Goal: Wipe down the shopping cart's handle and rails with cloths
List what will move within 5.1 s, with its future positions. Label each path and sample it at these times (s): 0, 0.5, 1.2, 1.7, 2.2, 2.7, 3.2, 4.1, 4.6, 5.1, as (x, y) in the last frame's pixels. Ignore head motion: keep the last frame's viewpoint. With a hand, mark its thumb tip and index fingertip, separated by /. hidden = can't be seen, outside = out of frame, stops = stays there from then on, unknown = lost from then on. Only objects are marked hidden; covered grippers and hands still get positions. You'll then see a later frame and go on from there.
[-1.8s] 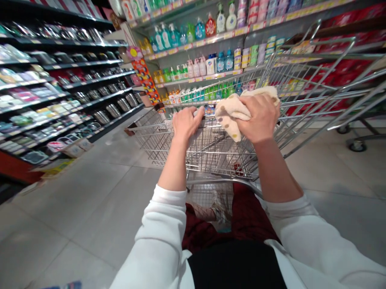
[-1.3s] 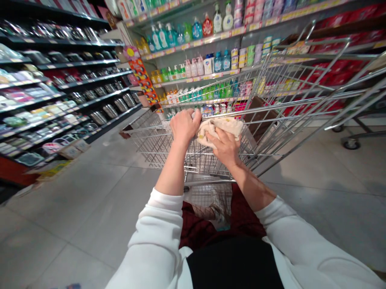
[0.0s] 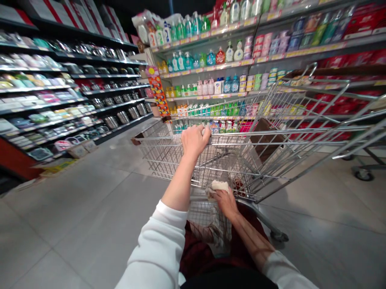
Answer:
cream spotted cloth: (219, 188) (269, 151) (231, 171) (226, 187) (227, 183) (256, 136) (237, 175) (227, 188) (234, 181) (266, 148)
right hand: (218, 195)/(209, 193) (259, 161)/(256, 152) (230, 178)/(223, 171) (225, 192)/(219, 190) (231, 187)/(225, 185) (243, 145)/(248, 128) (236, 183)/(230, 176) (229, 196)/(221, 193) (237, 188)/(233, 185) (248, 155)/(259, 138)

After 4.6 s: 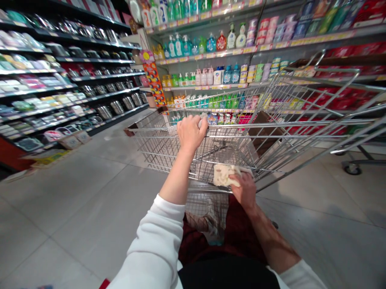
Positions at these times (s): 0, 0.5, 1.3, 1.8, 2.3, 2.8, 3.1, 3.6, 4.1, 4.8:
cream spotted cloth: (230, 174) (264, 141) (243, 167) (241, 173) (230, 181) (310, 143) (278, 148) (249, 172) (227, 190) (262, 174)
right hand: (233, 181)/(229, 178) (246, 149)/(258, 131) (238, 173)/(232, 167) (237, 182)/(232, 176) (232, 190)/(223, 186) (284, 151)/(295, 140) (256, 155)/(262, 143) (244, 177)/(240, 170) (229, 197)/(220, 193) (259, 179)/(257, 175)

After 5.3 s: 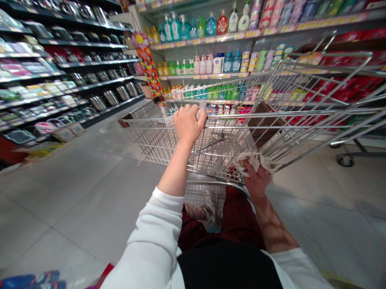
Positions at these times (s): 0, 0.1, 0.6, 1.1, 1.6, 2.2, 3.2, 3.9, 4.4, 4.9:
cream spotted cloth: (252, 163) (252, 163) (231, 178) (224, 181) (267, 126) (223, 167) (299, 124) (244, 168) (230, 179) (324, 127)
right hand: (248, 171)/(243, 161) (248, 172)/(243, 162) (235, 187)/(225, 183) (226, 187)/(219, 184) (249, 136)/(257, 117) (226, 175)/(215, 167) (273, 130)/(289, 116) (244, 173)/(238, 167) (235, 185)/(226, 180) (291, 136)/(328, 115)

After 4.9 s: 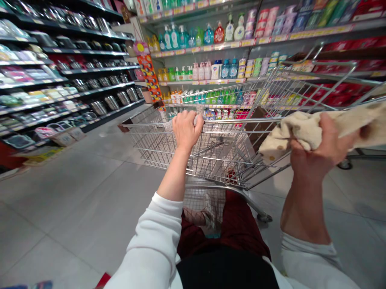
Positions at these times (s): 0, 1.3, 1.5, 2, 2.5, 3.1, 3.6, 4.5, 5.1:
cream spotted cloth: (317, 130) (241, 184) (276, 165) (291, 153) (255, 177) (246, 186) (327, 134) (253, 180) (266, 172)
right hand: (286, 139)/(320, 119) (246, 187)/(239, 182) (269, 169)/(270, 165) (271, 156)/(283, 147) (254, 183)/(248, 174) (251, 190)/(245, 182) (292, 141)/(327, 123) (253, 186)/(248, 177) (259, 176)/(261, 170)

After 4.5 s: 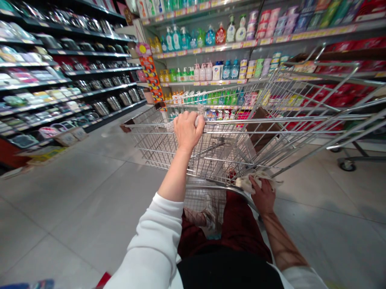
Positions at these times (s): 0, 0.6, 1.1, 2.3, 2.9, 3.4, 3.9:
cream spotted cloth: (255, 181) (268, 173) (260, 135) (228, 166) (218, 158) (215, 181) (253, 133)
right hand: (255, 187)/(249, 178) (261, 177)/(263, 171) (240, 144)/(248, 130) (227, 174)/(223, 169) (218, 169)/(208, 160) (212, 187)/(206, 182) (241, 143)/(243, 136)

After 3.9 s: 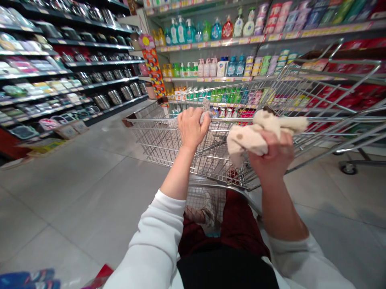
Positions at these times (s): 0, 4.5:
cream spotted cloth: (261, 132) (231, 114)
thin grayish-white cloth: (205, 110) (188, 131)
left hand: (208, 112)/(205, 118) (198, 140)/(193, 130)
right hand: (248, 142)/(250, 135) (230, 111)/(234, 109)

